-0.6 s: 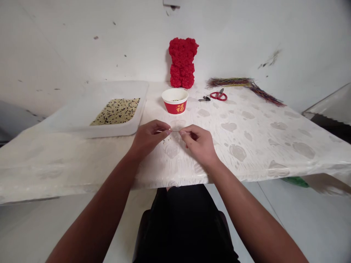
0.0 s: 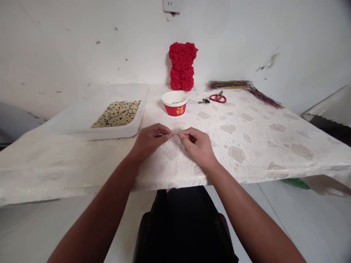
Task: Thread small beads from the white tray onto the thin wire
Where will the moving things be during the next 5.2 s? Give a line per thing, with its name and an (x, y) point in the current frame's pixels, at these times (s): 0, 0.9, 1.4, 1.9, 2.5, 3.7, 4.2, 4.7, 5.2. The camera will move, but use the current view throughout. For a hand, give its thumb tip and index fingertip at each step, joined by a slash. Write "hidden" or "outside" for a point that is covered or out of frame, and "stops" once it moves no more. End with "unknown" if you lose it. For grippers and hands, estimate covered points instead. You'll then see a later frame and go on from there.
thin wire: (176, 134) (176, 134) (176, 136) (171, 128) (165, 119) (181, 128) (179, 128) (173, 146) (176, 143)
left hand: (174, 136)/(170, 134) (174, 136)/(171, 134) (174, 137)/(172, 136) (175, 139)/(173, 141) (156, 125)/(157, 128) (170, 140)/(171, 142) (165, 133)/(166, 133) (165, 147)/(165, 144) (163, 146)/(162, 145)
right hand: (180, 135)/(178, 139) (180, 135)/(179, 138) (178, 136)/(176, 141) (174, 141)/(176, 146) unknown

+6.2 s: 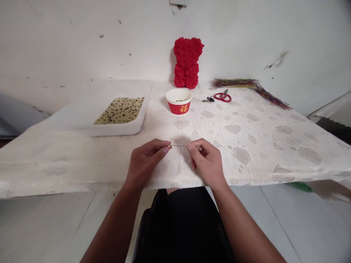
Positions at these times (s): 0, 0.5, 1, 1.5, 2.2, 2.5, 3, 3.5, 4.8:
thin wire: (180, 146) (180, 147) (180, 148) (181, 149) (180, 152) (173, 142) (175, 137) (173, 141) (192, 151)
left hand: (169, 149)/(169, 145) (169, 149)/(168, 145) (172, 151)/(171, 147) (174, 152)/(173, 152) (177, 155)/(177, 157) (165, 148)/(166, 151) (160, 145)/(162, 149) (163, 146)/(165, 151) (133, 126)/(126, 125)
right hand: (188, 145)/(189, 153) (189, 146)/(190, 155) (187, 147)/(188, 154) (186, 147)/(188, 155) (176, 156)/(180, 160) (202, 142)/(202, 152) (200, 64)/(202, 69) (186, 135)/(182, 142) (202, 144)/(208, 160)

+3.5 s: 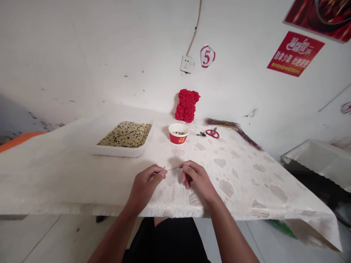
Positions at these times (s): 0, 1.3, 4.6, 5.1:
thin wire: (173, 169) (188, 179) (190, 178) (189, 176)
left hand: (164, 173)/(165, 177) (137, 150)/(131, 148) unknown
right hand: (184, 165)/(180, 171) (196, 174)/(200, 189) (199, 174)/(199, 185) (198, 173)/(198, 184)

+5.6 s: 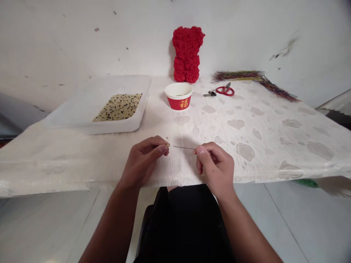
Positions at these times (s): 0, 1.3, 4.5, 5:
thin wire: (184, 148) (181, 149) (180, 152) (172, 150)
right hand: (198, 147)/(196, 158) (193, 152)/(190, 160) (189, 210)/(183, 199) (163, 151)/(166, 152)

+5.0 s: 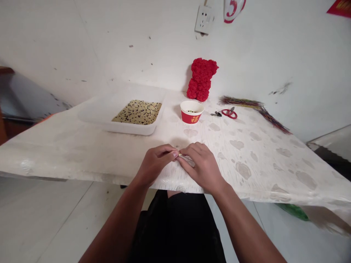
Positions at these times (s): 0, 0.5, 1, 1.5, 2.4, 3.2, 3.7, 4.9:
thin wire: (185, 157) (183, 148) (183, 148) (183, 150) (187, 152) (187, 155) (187, 157) (184, 149)
left hand: (178, 152)/(178, 156) (172, 146)/(172, 152) (169, 145)/(170, 152) (173, 147)/(173, 152) (172, 148)/(174, 154) (177, 153)/(178, 151) (182, 157)/(181, 158) (173, 147)/(173, 158)
right hand: (179, 157)/(179, 158) (202, 158)/(199, 159) unknown

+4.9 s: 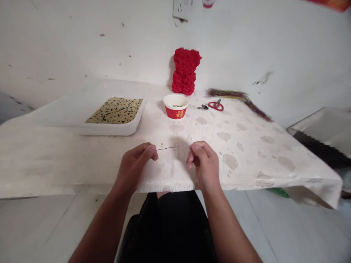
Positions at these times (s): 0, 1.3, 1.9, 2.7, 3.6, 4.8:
thin wire: (168, 148) (171, 151) (175, 152) (174, 152) (175, 153) (183, 152)
left hand: (155, 147)/(156, 159) (156, 149)/(162, 151) (164, 153)/(163, 150) (165, 154)/(162, 153) (166, 153)/(165, 151) (170, 160)/(171, 160)
right hand: (195, 147)/(193, 155) (178, 147)/(181, 161) (183, 148)/(184, 162) (183, 149)/(184, 163) (180, 150)/(181, 163) (174, 155)/(176, 169)

